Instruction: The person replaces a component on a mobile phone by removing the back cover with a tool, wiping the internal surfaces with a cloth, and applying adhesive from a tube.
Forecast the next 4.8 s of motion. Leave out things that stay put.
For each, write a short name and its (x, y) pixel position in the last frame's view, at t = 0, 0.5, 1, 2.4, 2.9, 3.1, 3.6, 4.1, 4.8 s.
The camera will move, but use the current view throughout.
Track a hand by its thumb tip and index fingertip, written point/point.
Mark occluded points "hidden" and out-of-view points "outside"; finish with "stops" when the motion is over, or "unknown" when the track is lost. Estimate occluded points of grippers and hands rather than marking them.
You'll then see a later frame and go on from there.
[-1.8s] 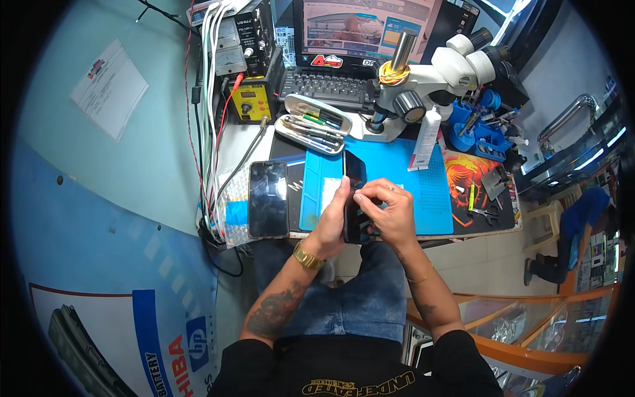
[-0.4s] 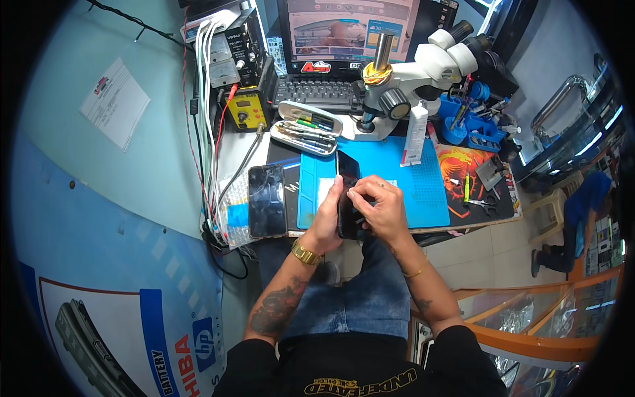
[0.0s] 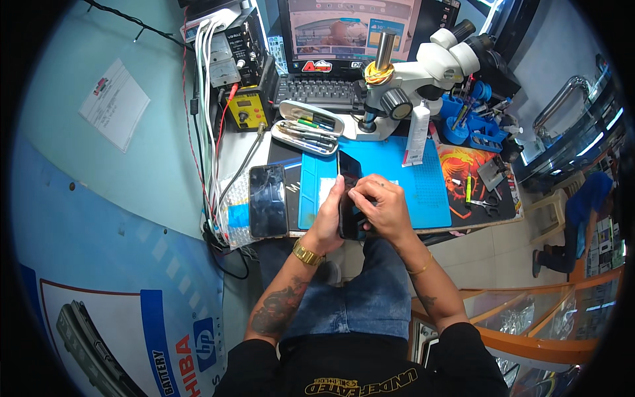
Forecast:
black smartphone: (349, 196) (352, 196) (357, 206) (356, 196) (371, 196) (357, 192) (366, 191) (347, 196) (354, 198)
green and yellow pry tool: (311, 123) (311, 123) (311, 123) (311, 123) (311, 123) (311, 123) (311, 123) (311, 123) (370, 145)
small white sticker: (352, 192) (354, 196) (346, 203) (358, 207) (372, 202) (358, 196) (361, 197) hidden hidden
left hand: (336, 175)/(368, 192) (334, 174)/(370, 182) (338, 194)/(361, 186) (338, 184)/(375, 190) (298, 174)/(358, 179) (358, 205)/(365, 193) (340, 200)/(355, 193) (340, 205)/(360, 209) (332, 245)/(332, 209)
right hand: (352, 195)/(357, 194) (364, 192)/(361, 179) (390, 215)/(386, 202) (373, 212)/(367, 192) (397, 188)/(389, 180) (388, 191)/(381, 183) (401, 185)/(397, 170) (335, 183)/(325, 167) (287, 128)/(287, 130)

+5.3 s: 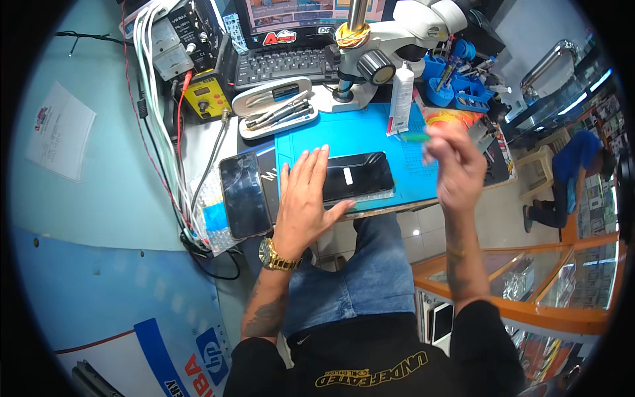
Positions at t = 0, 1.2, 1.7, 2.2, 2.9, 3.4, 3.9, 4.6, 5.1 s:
green and yellow pry tool: (421, 138) (431, 184) (419, 159) (395, 175) (379, 179) stops
left hand: (348, 202)/(323, 147) (355, 199)/(326, 148) (347, 204)/(336, 151) (359, 211)/(329, 147) (363, 207)/(329, 153) stops
right hand: (430, 141)/(423, 134) (435, 189)/(427, 179) (415, 167)/(419, 155) (390, 189)/(372, 166) (377, 194)/(361, 185) stops

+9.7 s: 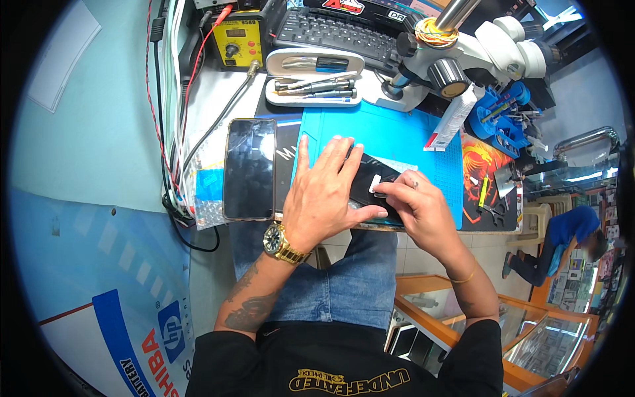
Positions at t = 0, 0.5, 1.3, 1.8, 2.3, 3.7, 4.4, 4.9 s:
green and yellow pry tool: (402, 198) (401, 199) (402, 198) (414, 189) hidden hidden (399, 187) (395, 197)
right hand: (391, 202)/(381, 190) (391, 202)/(381, 189) (390, 199)/(381, 191) (398, 195)/(392, 183) (375, 206)/(358, 175) (375, 207)/(360, 170) (387, 193)/(376, 142) (385, 193)/(367, 152)

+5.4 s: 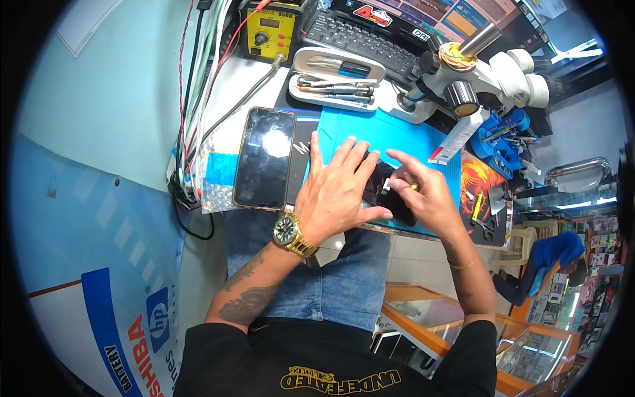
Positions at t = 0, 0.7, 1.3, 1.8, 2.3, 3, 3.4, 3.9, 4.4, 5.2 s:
green and yellow pry tool: (414, 187) (403, 196) (413, 182) (416, 179) (419, 174) (421, 173) (422, 171) (409, 199) (419, 191) (412, 202)
right hand: (396, 187)/(392, 152) (389, 191)/(382, 162) (390, 181)/(390, 150) (394, 180)/(395, 150) (397, 176)/(396, 149) (398, 175)/(397, 149) (401, 172)/(400, 147) (392, 190)/(391, 152) (397, 179)/(409, 138) (392, 194)/(393, 154)

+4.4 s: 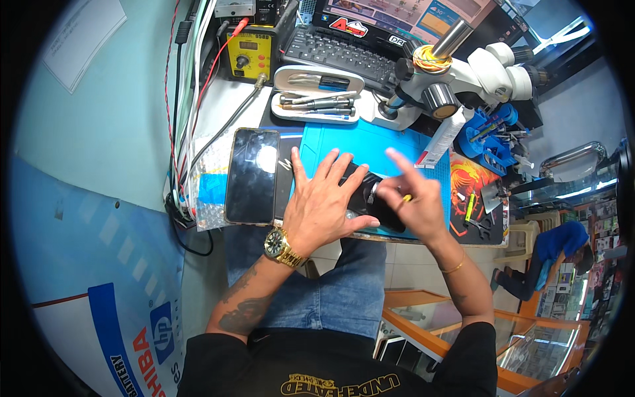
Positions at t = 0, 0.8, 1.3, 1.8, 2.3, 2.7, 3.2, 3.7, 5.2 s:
green and yellow pry tool: (407, 198) (400, 209) (407, 206) (396, 212) (395, 212) (399, 209) (502, 279) hidden (442, 209)
small white sticker: (375, 190) (371, 197) (375, 194) (368, 198) (431, 220) (469, 234) (503, 246) hidden hidden
left hand: (376, 224)/(363, 166) (376, 224)/(364, 165) (373, 224)/(364, 166) (374, 222)/(363, 166) (374, 223)/(363, 167) (374, 222)/(363, 166) (371, 227)/(365, 165) (306, 172)/(311, 137) (415, 320)/(418, 319)
right hand: (384, 188)/(393, 146) (380, 202)/(377, 164) (380, 204)/(374, 165) (377, 202)/(372, 168) (381, 199)/(372, 168) (380, 201)/(371, 168) (500, 248)/(514, 246) (437, 237)/(448, 233) (454, 264)/(456, 258)

